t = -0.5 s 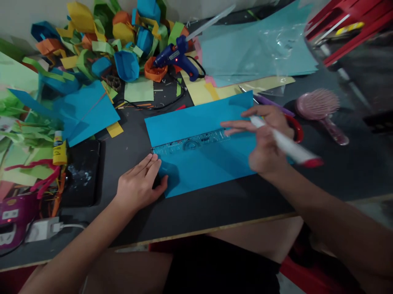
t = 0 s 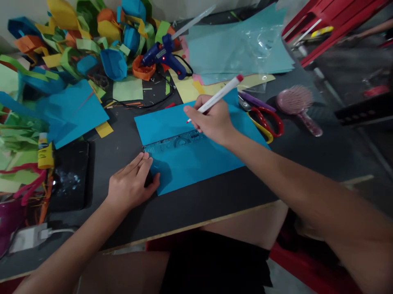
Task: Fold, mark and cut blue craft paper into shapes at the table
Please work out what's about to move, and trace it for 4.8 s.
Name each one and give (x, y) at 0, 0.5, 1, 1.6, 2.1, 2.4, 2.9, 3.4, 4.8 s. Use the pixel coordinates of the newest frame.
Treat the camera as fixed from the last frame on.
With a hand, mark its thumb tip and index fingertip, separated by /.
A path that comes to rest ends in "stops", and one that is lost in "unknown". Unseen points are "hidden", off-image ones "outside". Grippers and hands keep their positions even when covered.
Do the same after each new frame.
clear plastic ruler: (177, 141) (176, 142) (176, 142) (176, 142) (176, 142) (176, 141) (176, 142) (172, 152) (185, 155)
white marker with red end: (216, 98) (210, 106) (209, 105) (208, 105) (209, 104) (208, 105) (208, 104) (236, 117) (194, 125)
left hand: (156, 174)/(155, 160) (155, 173)/(157, 158) (155, 173)/(158, 157) (156, 173)/(156, 159) (156, 173)/(155, 159) (156, 173)/(154, 159) (156, 173)/(154, 160) (154, 180)/(154, 163) (187, 164)/(173, 121)
right hand: (181, 109)/(197, 115) (184, 119)/(201, 120) (187, 119)/(195, 121) (188, 120)/(200, 122) (190, 119)/(200, 121) (188, 119)/(199, 121) (184, 117)/(194, 119) (210, 106)/(200, 116) (186, 121)/(188, 113)

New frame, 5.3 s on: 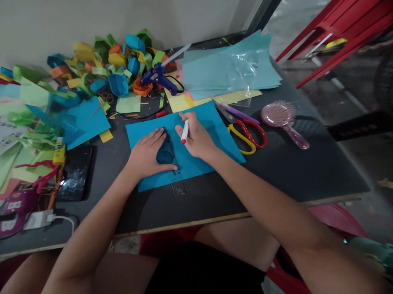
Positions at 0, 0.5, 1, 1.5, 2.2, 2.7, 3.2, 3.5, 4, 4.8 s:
clear plastic ruler: (171, 162) (173, 159) (172, 165) (159, 138) (153, 148) (152, 148) (171, 162) (146, 157) (132, 173) (148, 176)
white marker with red end: (185, 131) (193, 125) (192, 126) (189, 131) (188, 139) (188, 139) (190, 137) (192, 131) stops
left hand: (177, 171)/(168, 134) (177, 173)/(171, 133) (176, 177)/(171, 137) (157, 150)/(141, 147) (160, 154)/(165, 148) (159, 155)/(165, 150) (174, 162)/(173, 155) (169, 160)/(160, 154) (135, 139)/(133, 126) (154, 174)/(143, 159)

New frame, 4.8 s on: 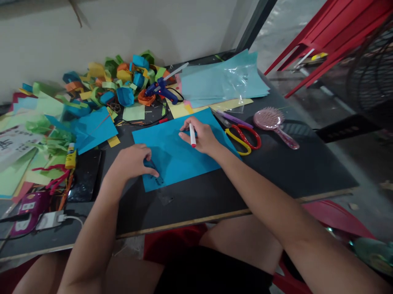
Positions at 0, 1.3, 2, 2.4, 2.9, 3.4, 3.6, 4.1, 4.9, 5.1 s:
large blue craft paper sheet: (183, 149) (183, 149) (183, 149) (183, 149) (183, 149) (183, 149) (183, 149) (183, 161) (181, 151) (172, 159)
clear plastic ruler: (155, 174) (108, 162) stops
white marker with red end: (192, 135) (206, 125) (186, 133) (184, 135) (188, 141) (134, 123) stops
red marker cap: (163, 122) (164, 120) (157, 135) (159, 137) (175, 145) (135, 133) (123, 129) (123, 130) stops
left hand: (159, 175)/(148, 162) (162, 122)/(162, 121) (160, 135)/(160, 133) (163, 139)/(164, 134) (176, 149)/(178, 147) (127, 129)/(127, 126) (125, 129)/(125, 123) (142, 138)/(136, 122) (128, 176)/(133, 182) (136, 193)/(133, 194)
right hand: (179, 135)/(184, 130) (201, 113)/(191, 121) (193, 122)/(183, 133) (188, 125)/(179, 136) (188, 131)/(187, 138) (182, 130)/(183, 125) (174, 134)/(172, 123) (174, 144)/(170, 124) (230, 163)/(217, 163) (224, 173)/(216, 175)

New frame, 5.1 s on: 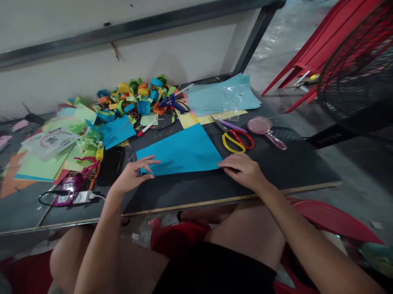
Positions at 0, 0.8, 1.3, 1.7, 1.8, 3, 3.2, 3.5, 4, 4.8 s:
large blue craft paper sheet: (181, 153) (181, 150) (181, 153) (181, 153) (181, 153) (183, 149) (184, 148) (185, 159) (183, 166) (182, 166)
left hand: (153, 175)/(150, 177) (145, 154)/(138, 163) (147, 158)/(143, 153) (148, 161)/(145, 153) (148, 161)/(145, 154) (162, 174)/(163, 161) (157, 166)/(156, 158) (151, 163)/(149, 164) (154, 175)/(153, 169) (144, 168)/(146, 167)

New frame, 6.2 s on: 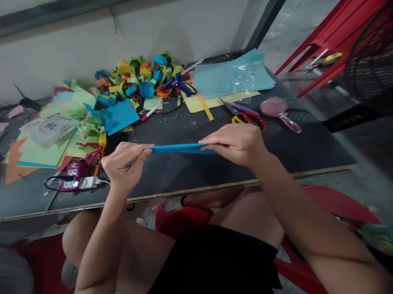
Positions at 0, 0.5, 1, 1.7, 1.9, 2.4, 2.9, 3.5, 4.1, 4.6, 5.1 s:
large blue craft paper sheet: (189, 149) (189, 152) (189, 151) (190, 150) (193, 152) (193, 172) (179, 155) (168, 132) (190, 137) (188, 136) (184, 142)
left hand: (149, 149)/(153, 148) (147, 156)/(155, 152) (152, 153)/(156, 150) (150, 151)/(151, 148) (154, 152)/(155, 149) (152, 151)/(154, 149) (121, 136)/(117, 134) (113, 121)/(108, 117) (154, 158)/(157, 153) (176, 154)/(172, 139) (149, 150)/(156, 149)
right hand: (201, 146)/(196, 147) (200, 150)/(195, 151) (204, 146)/(199, 148) (197, 147)/(193, 146) (182, 154)/(180, 141) (157, 152)/(160, 152) (189, 143)/(193, 147) (219, 118)/(215, 118) (225, 146)/(216, 139) (193, 148)/(188, 132) (197, 140)/(188, 133)

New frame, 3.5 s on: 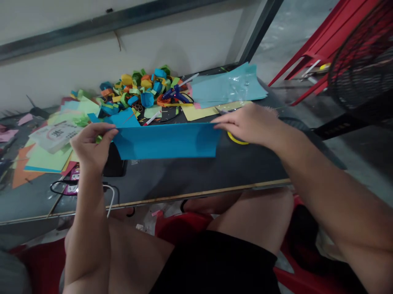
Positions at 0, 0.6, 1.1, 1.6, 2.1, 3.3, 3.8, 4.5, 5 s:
large blue craft paper sheet: (166, 140) (188, 144) (186, 143) (183, 149) (185, 146) (180, 138) (182, 140) (182, 138) (187, 138)
left hand: (117, 130)/(113, 127) (154, 163)/(157, 159) (175, 160)/(171, 146) (149, 156)/(157, 155) (157, 162)/(154, 154) (167, 158)/(163, 148) (166, 151)/(145, 135) (152, 157)/(151, 144) (166, 163)/(165, 163)
right hand: (213, 128)/(210, 128) (221, 153)/(213, 146) (191, 154)/(187, 139) (194, 147)/(187, 140) (173, 156)/(168, 142) (178, 148)/(181, 126) (189, 150)/(198, 125) (216, 148)/(230, 122) (177, 160)/(170, 156)

